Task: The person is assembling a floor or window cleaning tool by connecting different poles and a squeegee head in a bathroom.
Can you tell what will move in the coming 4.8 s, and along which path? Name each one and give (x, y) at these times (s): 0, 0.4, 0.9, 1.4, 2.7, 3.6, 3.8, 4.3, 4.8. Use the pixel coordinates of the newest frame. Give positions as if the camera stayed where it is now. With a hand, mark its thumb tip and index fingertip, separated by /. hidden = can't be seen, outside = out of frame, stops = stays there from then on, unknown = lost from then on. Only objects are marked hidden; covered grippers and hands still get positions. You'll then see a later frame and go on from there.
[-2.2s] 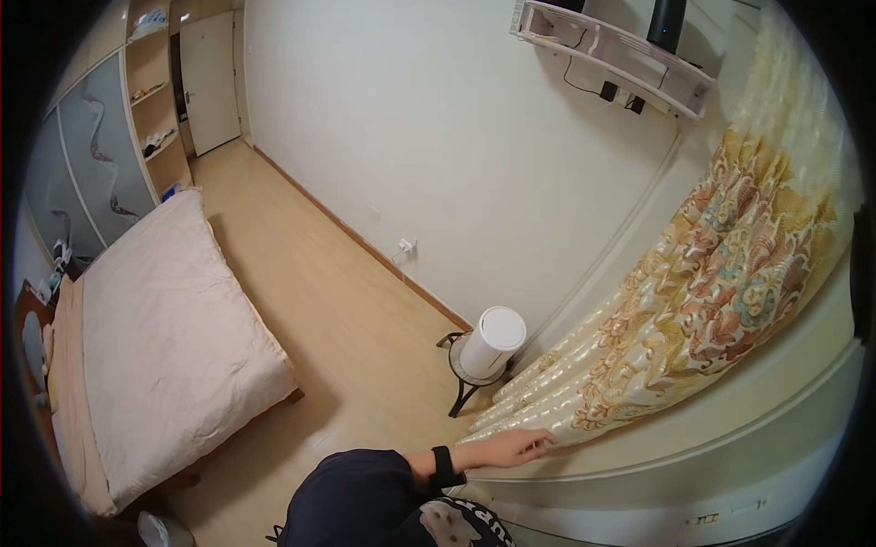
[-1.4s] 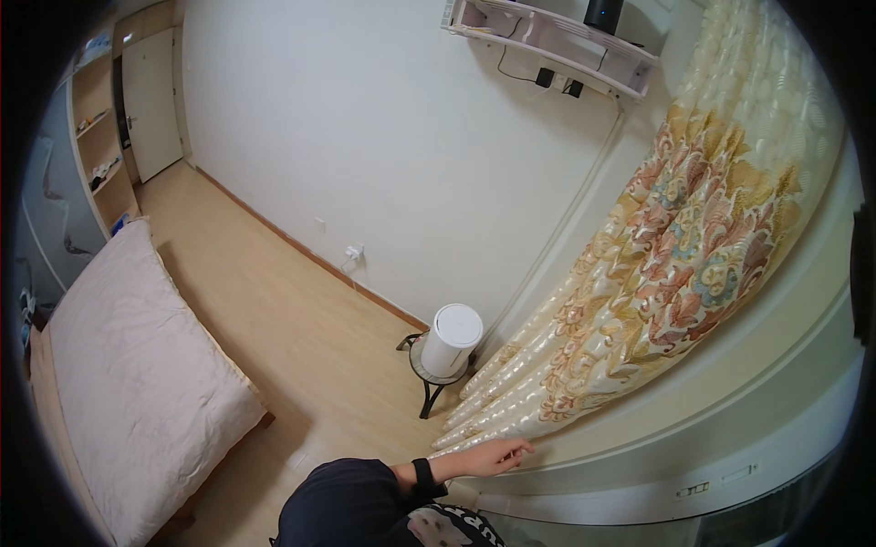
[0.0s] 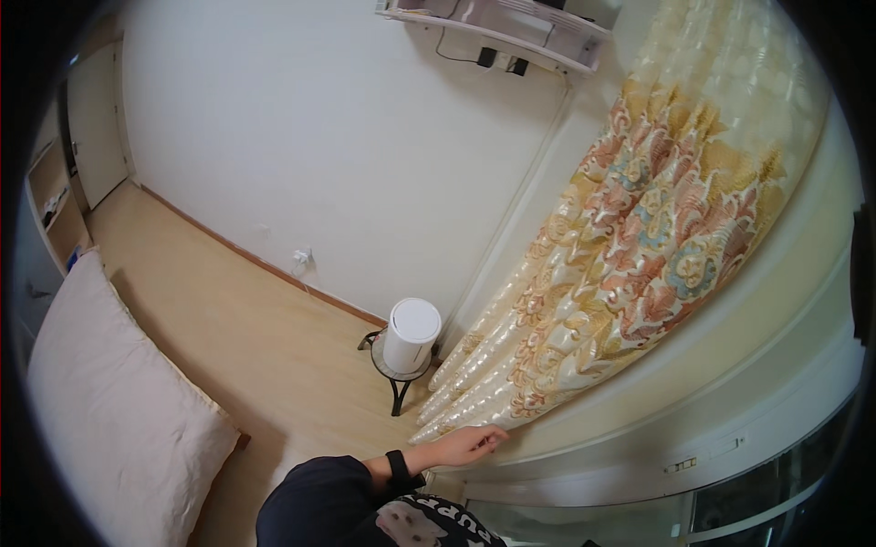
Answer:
dark grey cloth: hidden (522, 516) (391, 431) (299, 313) (153, 200) (83, 203) (84, 199) (87, 182) (96, 164)
left hand: (493, 446)/(504, 437) (428, 449)/(438, 436) (245, 370)/(245, 357) (168, 305)/(169, 298) (91, 220)/(92, 220) (84, 204)/(83, 205) (85, 202)/(84, 202) (82, 190)/(82, 191) (88, 169)/(89, 169)
right hand: outside (552, 528)/(562, 521) (417, 433)/(421, 431) (314, 296)/(324, 297) (156, 193)/(158, 196) (83, 198)/(83, 201) (85, 193)/(85, 195) (88, 178)/(89, 180) (101, 163)/(102, 163)

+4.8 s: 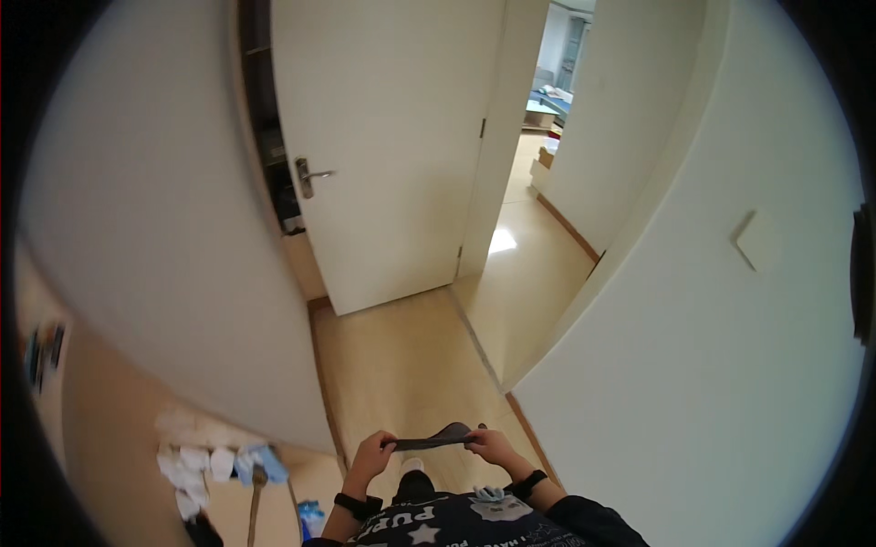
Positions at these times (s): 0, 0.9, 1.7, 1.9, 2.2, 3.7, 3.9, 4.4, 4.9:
dark grey cloth: (438, 438) (483, 233) (562, 194) (567, 185) (563, 169) (519, 122) stops
left hand: (392, 445)/(392, 440) (466, 201)/(468, 202) (548, 170)/(549, 171) (552, 166)/(551, 166) (544, 155)/(543, 153) (503, 116)/(502, 117) stops
right hand: (468, 447)/(468, 442) (500, 243)/(501, 250) (581, 215)/(582, 217) (587, 200)/(587, 203) (583, 183)/(584, 182) (533, 126)/(534, 127) stops

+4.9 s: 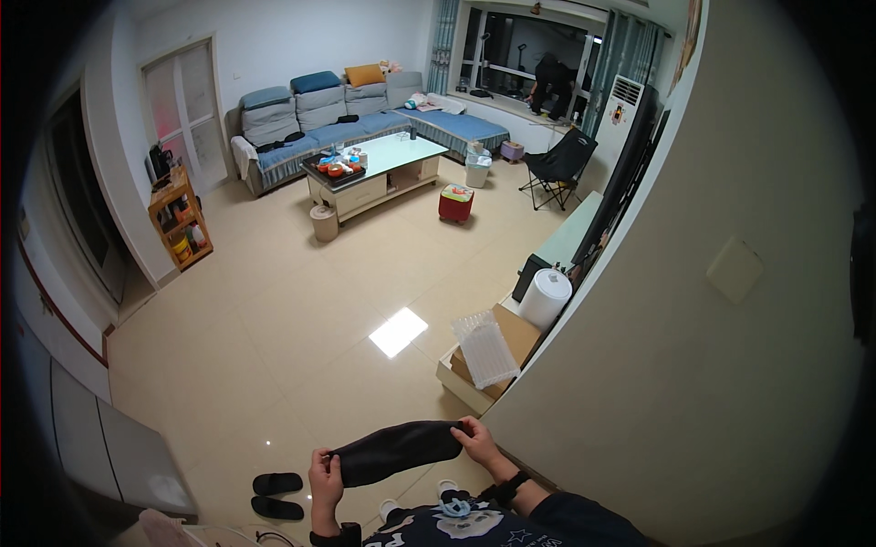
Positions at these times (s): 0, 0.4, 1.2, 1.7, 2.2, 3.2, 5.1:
dark grey cloth: (397, 450) (398, 449) (400, 448) (467, 378) (454, 425) (415, 449) (386, 243)
left hand: (335, 456)/(331, 454) (336, 453)/(332, 450) (341, 451)/(336, 449) (253, 436)/(249, 420) (247, 479)/(238, 468) (349, 480)/(327, 456) (347, 240)/(348, 239)

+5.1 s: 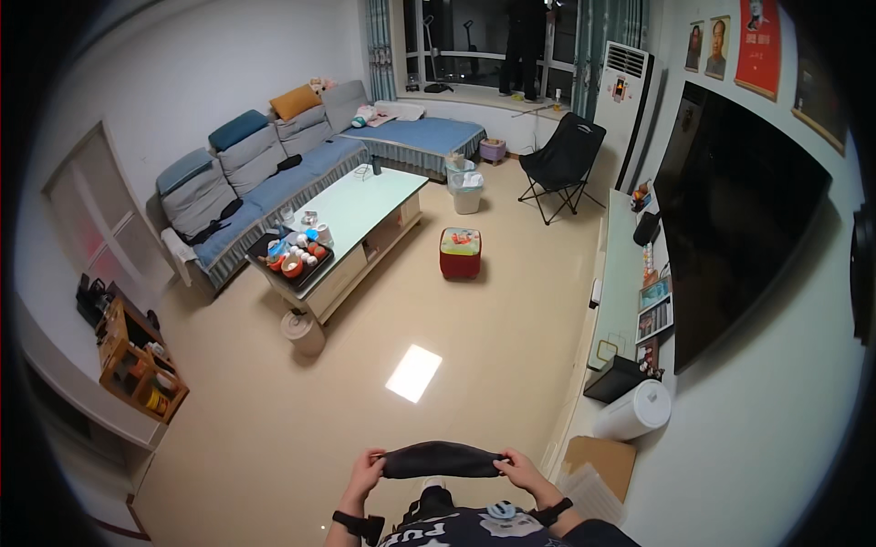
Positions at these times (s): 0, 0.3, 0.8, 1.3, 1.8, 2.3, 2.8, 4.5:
dark grey cloth: (441, 459) (492, 392) (480, 264) (510, 203) (515, 169) (490, 141) (484, 118) (428, 109)
left hand: (378, 467)/(377, 460) (448, 375)/(448, 371) (446, 258)/(443, 258) (483, 185)/(481, 186) (493, 158)/(492, 159) (472, 135)/(471, 137) (475, 105)/(476, 106) (423, 104)/(419, 107)
right hand: (491, 467)/(492, 463) (535, 406)/(537, 406) (517, 281)/(519, 281) (542, 223)/(543, 223) (541, 179)/(542, 181) (510, 146)/(510, 147) (499, 129)/(497, 129) (448, 102)/(451, 102)

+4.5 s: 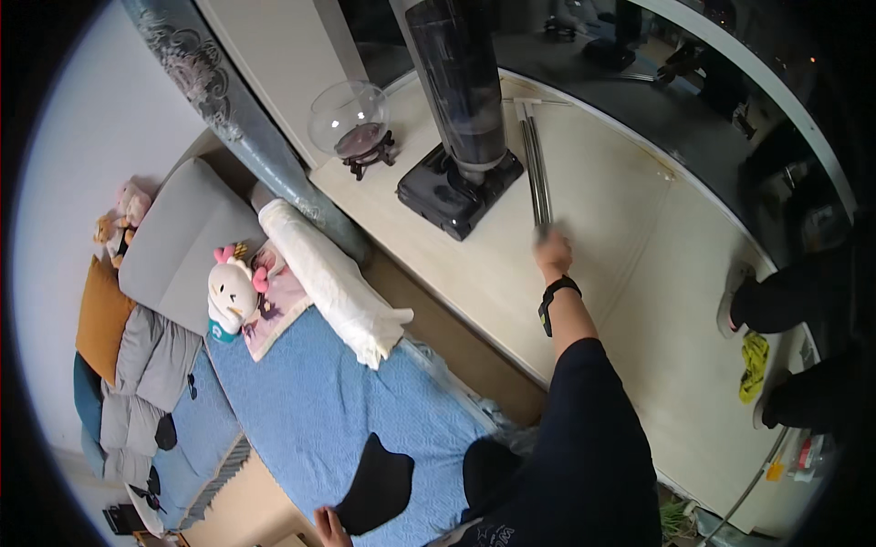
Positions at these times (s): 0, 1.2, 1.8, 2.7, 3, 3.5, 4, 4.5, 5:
dark grey cloth: (375, 488) (367, 536) outside outside outside outside outside outside hidden
white squeegee with steel poles: (537, 178) (642, 274) (445, 505) (412, 505) (430, 515) outside outside outside outside
left hand: (339, 515)/(330, 503) (334, 539)/(335, 530) outside outside outside outside outside outside unknown
right hand: (538, 242)/(550, 237) (585, 394)/(599, 390) (555, 520)/(568, 520) (566, 509)/(580, 513) (580, 513)/(591, 517) (598, 542)/(604, 531) (582, 532)/(577, 516) outside outside

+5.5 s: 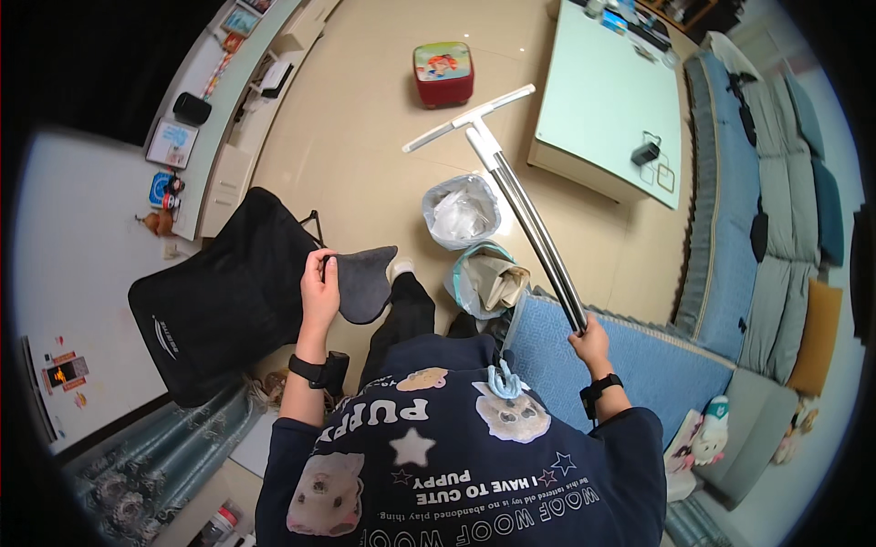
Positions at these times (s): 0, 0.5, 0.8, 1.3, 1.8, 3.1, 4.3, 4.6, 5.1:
dark grey cloth: (363, 282) (316, 195) (294, 132) (314, 72) hidden (321, 25) outside outside outside
white squeegee with steel poles: (527, 222) (396, 146) (325, 106) (350, 83) (386, 85) (339, 34) outside outside outside
left hand: (332, 258)/(334, 255) (323, 188)/(323, 175) (297, 118)/(307, 106) (328, 64)/(333, 59) (363, 51)/(368, 46) (327, 25)/(337, 17) outside outside outside
right hand: (574, 334)/(584, 327) (477, 251)/(485, 240) (430, 217)/(436, 208) (447, 177)/(453, 169) (444, 160)/(456, 157) (385, 65)/(388, 61) outside outside outside

